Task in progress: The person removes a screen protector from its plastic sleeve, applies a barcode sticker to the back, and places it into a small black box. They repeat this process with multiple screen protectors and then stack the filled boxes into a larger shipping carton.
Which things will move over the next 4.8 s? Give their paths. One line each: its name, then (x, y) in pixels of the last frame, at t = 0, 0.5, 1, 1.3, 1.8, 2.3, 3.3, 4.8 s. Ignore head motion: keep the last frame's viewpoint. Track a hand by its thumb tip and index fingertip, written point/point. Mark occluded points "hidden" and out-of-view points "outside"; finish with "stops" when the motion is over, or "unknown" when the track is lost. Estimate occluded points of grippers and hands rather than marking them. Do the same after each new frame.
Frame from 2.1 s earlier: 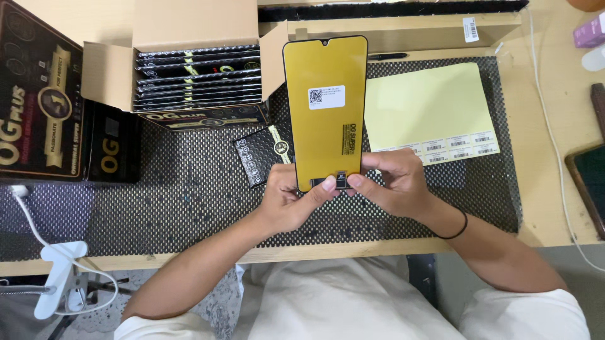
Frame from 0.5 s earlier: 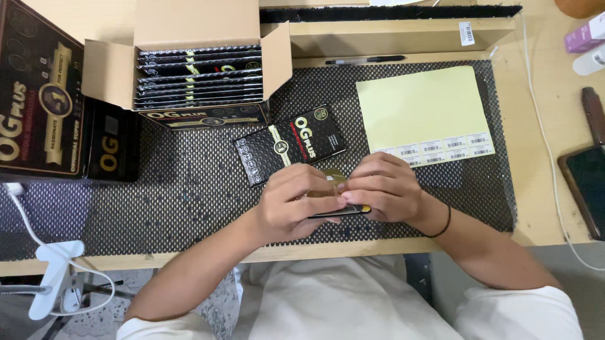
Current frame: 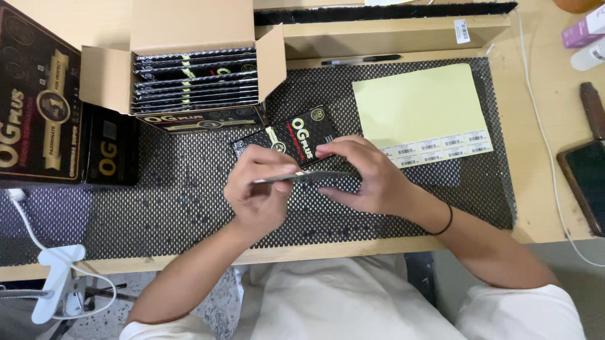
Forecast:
phone screen panel with yellow back and printed film: (304, 176) (326, 112) (358, 143) (333, 120) (285, 87) (296, 93) (329, 113) (323, 107)
left hand: (284, 186)/(296, 172) (290, 137)/(280, 134) (348, 192)/(348, 171) (334, 170)/(329, 150) (312, 157)/(292, 124) (325, 180)/(302, 126) (333, 198)/(319, 142) (326, 182)/(313, 141)
right hand: (321, 194)/(320, 157) (391, 110)/(388, 103) (379, 114)/(386, 116) (349, 153)/(353, 157) (411, 136)/(416, 139) (445, 125)/(444, 123) (455, 136)/(449, 134) (444, 145)/(440, 142)

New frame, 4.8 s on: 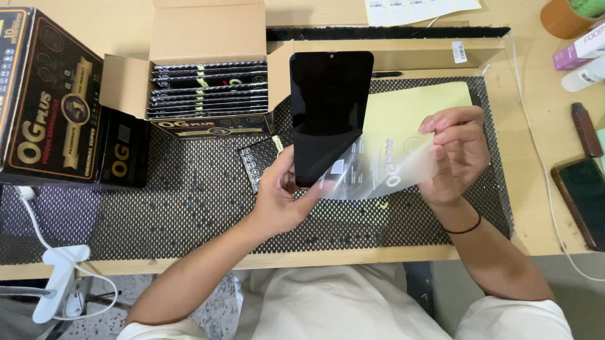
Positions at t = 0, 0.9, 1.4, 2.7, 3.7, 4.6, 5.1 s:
phone screen panel with yellow back and printed film: (328, 117) (276, 87) (278, 87) (284, 84) (305, 93) (356, 145) (356, 145)
left hand: (329, 188)/(317, 148) (300, 168)/(287, 123) (309, 166)/(273, 116) (310, 165)/(275, 113) (326, 172)/(302, 121) (342, 199)/(347, 166) (342, 199)/(348, 166)
right hand: (441, 154)/(438, 151) (323, 265)/(321, 264) (319, 261)/(312, 266) (331, 255)/(322, 257) (358, 234)/(352, 233) (414, 123)/(411, 125) (417, 118)/(415, 121)

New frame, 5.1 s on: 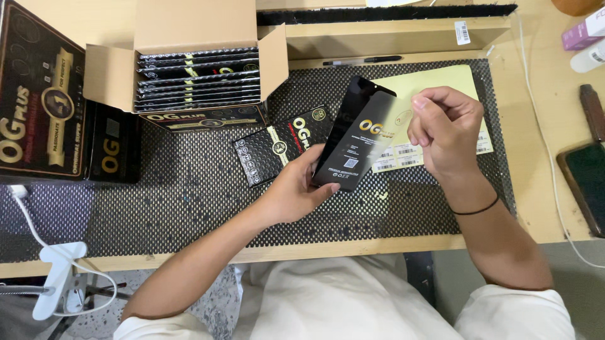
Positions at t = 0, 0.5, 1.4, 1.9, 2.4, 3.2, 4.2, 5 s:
phone screen panel with yellow back and printed film: (354, 134) (352, 136) (355, 140) (354, 137) (334, 113) (353, 130) (360, 169) (339, 133)
left hand: (340, 191)/(346, 156) (340, 192)/(346, 158) (339, 194)/(346, 162) (341, 194)/(346, 160) (328, 176)/(328, 131) (336, 188)/(346, 146) (305, 195)/(341, 168) (330, 170)/(329, 125)
right hand: (418, 105)/(415, 107) (413, 104)/(410, 105) (403, 98)/(402, 97) (422, 82)/(419, 84) (344, 173)/(332, 170) (379, 120)/(366, 114) (388, 158)/(405, 145) (356, 135)/(349, 137)

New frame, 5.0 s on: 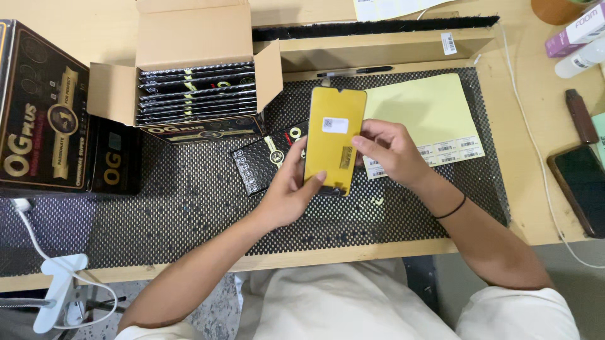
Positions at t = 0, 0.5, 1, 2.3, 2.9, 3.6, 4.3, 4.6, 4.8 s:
phone screen panel with yellow back and printed film: (334, 141) (314, 151) (309, 155) (312, 150) (309, 150) (310, 149) (318, 149) stops
white barcode sticker: (448, 43) (448, 43) (448, 43) (345, 156) (352, 149) (368, 167) (336, 167) (327, 162) (326, 160)
left hand: (326, 178)/(323, 134) (330, 177)/(313, 148) (293, 154)/(304, 152) (291, 153)/(309, 154) (288, 149)/(306, 153) (287, 149)/(305, 152) (293, 154)/(314, 152) (299, 157)/(318, 154) (299, 160)/(321, 153)
right hand: (350, 143)/(343, 145) (340, 171)/(329, 165) (403, 99)/(423, 62) (349, 173)/(347, 143) (349, 169)/(354, 163) (361, 188)/(355, 168) (343, 174)/(350, 170) (330, 167)/(341, 165) (328, 165)/(338, 163)

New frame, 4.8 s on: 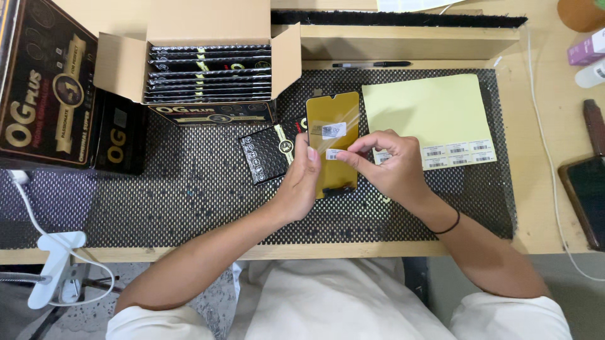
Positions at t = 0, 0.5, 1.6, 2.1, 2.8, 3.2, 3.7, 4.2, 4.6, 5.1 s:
phone screen panel with yellow back and printed film: (334, 144) (330, 142) (384, 105) (398, 89) (397, 95) (387, 102) hidden hidden hidden hidden
black OG Plus sleeve: (272, 151) (272, 151) (290, 145) (298, 150) (300, 146) (298, 147) (300, 147) (278, 147) (190, 62) (207, 64)
white barcode sticker: (337, 154) (335, 151) (384, 111) (396, 93) (395, 100) (382, 110) hidden hidden hidden hidden
left hand: (312, 152)/(333, 147) (304, 154)/(330, 143) (328, 178)/(316, 120) (327, 181)/(307, 123) (336, 171)/(307, 112) (343, 178)/(309, 112) (344, 186)/(313, 113) (273, 150)/(272, 128) (135, 90)/(145, 68) (210, 80)/(216, 63)
right hand: (339, 159)/(350, 158) (348, 146)/(367, 128) (404, 126)/(440, 64) (421, 116)/(463, 70) (419, 116)/(470, 79) (404, 122)/(455, 81) (348, 163)/(345, 135) (354, 169)/(359, 132) (353, 161)/(353, 131) (348, 162)/(342, 140)

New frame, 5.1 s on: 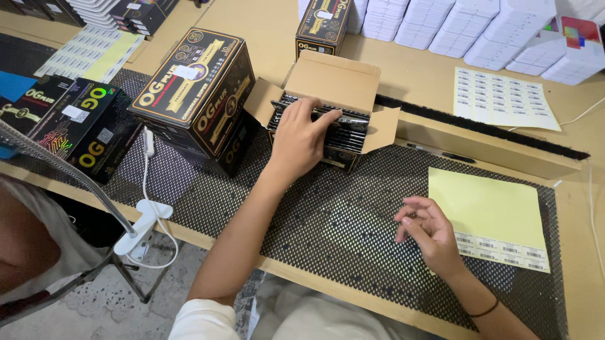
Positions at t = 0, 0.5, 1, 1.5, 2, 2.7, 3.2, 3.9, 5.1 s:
black OG Plus cardboard box with flaps: (320, 132) (318, 131) (350, 148) (400, 191) (400, 190) (409, 187) (411, 187) (407, 186) (266, 132)
left hand: (326, 128)/(336, 119) (341, 172)/(336, 121) (364, 188)/(370, 149) (416, 234)/(432, 203) (315, 141)/(321, 128) (368, 160)/(375, 163) (390, 208)/(392, 195) (388, 210)/(384, 200) (283, 174)/(247, 149)
right hand: (408, 225)/(406, 205) (399, 224)/(395, 211) (421, 214)/(419, 200) (459, 193)/(458, 171) (490, 198)/(463, 168) (468, 193)/(456, 198) (429, 223)/(435, 217) (425, 224)/(432, 221) (439, 198)/(448, 178)

